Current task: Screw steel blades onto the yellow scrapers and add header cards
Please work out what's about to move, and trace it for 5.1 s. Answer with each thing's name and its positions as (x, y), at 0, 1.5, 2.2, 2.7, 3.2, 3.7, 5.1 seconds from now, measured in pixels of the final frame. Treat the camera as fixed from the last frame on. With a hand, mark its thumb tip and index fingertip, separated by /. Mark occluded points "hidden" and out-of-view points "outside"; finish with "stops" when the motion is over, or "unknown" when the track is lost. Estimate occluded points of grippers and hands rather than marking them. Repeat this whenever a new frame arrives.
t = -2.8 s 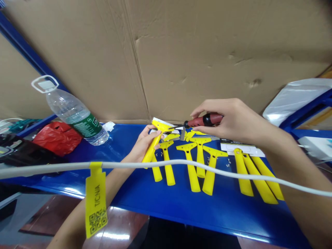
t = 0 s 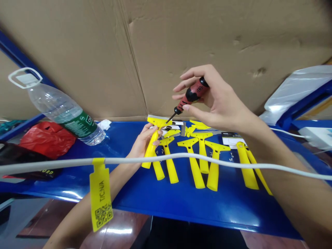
red and black screwdriver: (187, 100) (187, 100) (187, 98) (183, 102) (182, 101) (180, 102) (179, 105)
right hand: (179, 112)/(180, 86) (178, 113)/(183, 85) (176, 114)/(181, 84) (176, 117)/(175, 90) (176, 115)/(177, 89) (175, 113)/(175, 90) (168, 112)/(179, 101)

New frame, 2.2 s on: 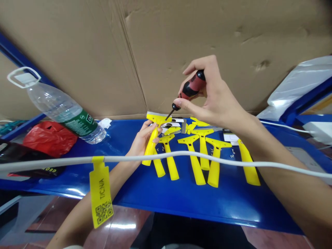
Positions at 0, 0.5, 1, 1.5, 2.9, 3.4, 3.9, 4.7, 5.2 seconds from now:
yellow scraper with steel blade: (154, 136) (154, 137) (154, 136) (153, 136) (149, 134) (141, 127) (124, 120) (133, 125) (135, 125)
red and black screwdriver: (186, 94) (182, 98) (181, 97) (179, 98) (178, 101) (179, 99) (153, 128) (151, 135) (179, 97)
left hand: (158, 124)/(154, 121) (159, 125)/(156, 122) (158, 124)/(154, 122) (157, 124)/(154, 121) (154, 122)/(150, 118) (143, 116)/(138, 113) (123, 108)/(117, 107) (134, 116)/(129, 111) (138, 115)/(132, 111)
right hand: (175, 111)/(180, 80) (175, 113)/(174, 86) (175, 111)/(175, 84) (174, 109)/(174, 86) (167, 109)/(179, 97) (167, 103)/(186, 93) (152, 133)/(156, 124) (150, 139)/(151, 132) (174, 98)/(184, 88)

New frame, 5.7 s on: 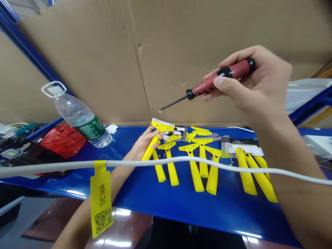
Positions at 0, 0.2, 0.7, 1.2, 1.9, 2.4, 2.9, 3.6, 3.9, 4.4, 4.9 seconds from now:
red and black screwdriver: (209, 84) (200, 91) (187, 104) (185, 106) (186, 107) stops
small steel screw: (160, 111) (159, 116) (158, 124) (158, 126) (159, 127) (159, 127) stops
left hand: (160, 132)/(158, 126) (160, 133)/(159, 126) (162, 133)/(163, 129) (162, 134)/(162, 129) (164, 134)/(162, 130) stops
right hand: (209, 80)/(221, 72) (200, 86)/(212, 80) (183, 105)/(191, 97) (181, 109)/(189, 100) (183, 110)/(189, 101) (182, 111)/(188, 101) (184, 111)/(189, 102) (184, 112)/(189, 103) (184, 113)/(188, 105) stops

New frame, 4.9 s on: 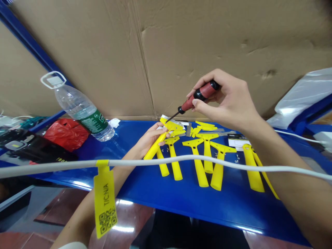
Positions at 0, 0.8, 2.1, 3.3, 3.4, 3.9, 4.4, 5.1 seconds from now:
red and black screwdriver: (193, 100) (188, 105) (184, 110) stops
right hand: (192, 105)/(195, 95) (181, 115)/(185, 99) (178, 118)/(177, 105) (179, 119)/(178, 105) (178, 120)/(178, 105) (175, 120)/(176, 95) (179, 118)/(179, 104) (179, 120)/(176, 106)

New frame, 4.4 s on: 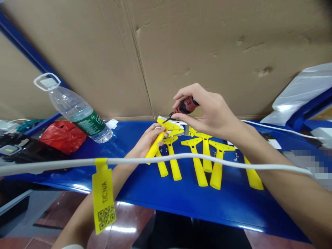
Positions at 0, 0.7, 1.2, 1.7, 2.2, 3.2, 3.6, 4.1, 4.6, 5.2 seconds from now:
red and black screwdriver: (181, 109) (179, 111) (180, 108) (183, 104) (182, 107) (179, 108) (183, 104) (182, 105) (180, 109) (185, 104)
right hand: (176, 117)/(175, 103) (176, 120)/(172, 106) (175, 118)/(175, 97) (174, 116)/(177, 93) (176, 117)/(175, 99) (171, 118)/(176, 101) (169, 113)/(182, 100) (174, 112)/(177, 97) (168, 119)/(177, 106) (171, 110)/(184, 97)

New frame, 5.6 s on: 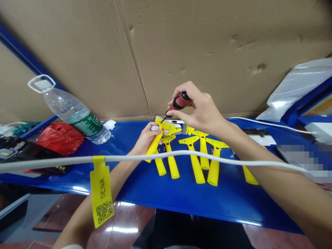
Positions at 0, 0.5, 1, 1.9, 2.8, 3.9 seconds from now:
yellow scraper with steel blade: (158, 138) (156, 137) (148, 128) (150, 130) (149, 128) (150, 66)
red and black screwdriver: (176, 105) (182, 99) (193, 104) (181, 114) (213, 76) (207, 87)
black and white header card: hidden hidden (170, 126) (169, 126) (193, 71) (179, 88)
left hand: (164, 130)/(159, 126) (166, 131)/(159, 124) (149, 124)/(144, 117) (153, 120)/(152, 118) (151, 114)/(151, 113) (141, 48)/(142, 41)
right hand: (167, 114)/(172, 101) (168, 105)/(182, 89) (182, 109)/(192, 108) (172, 119)/(180, 120) (199, 84)/(201, 73) (183, 99)/(194, 87)

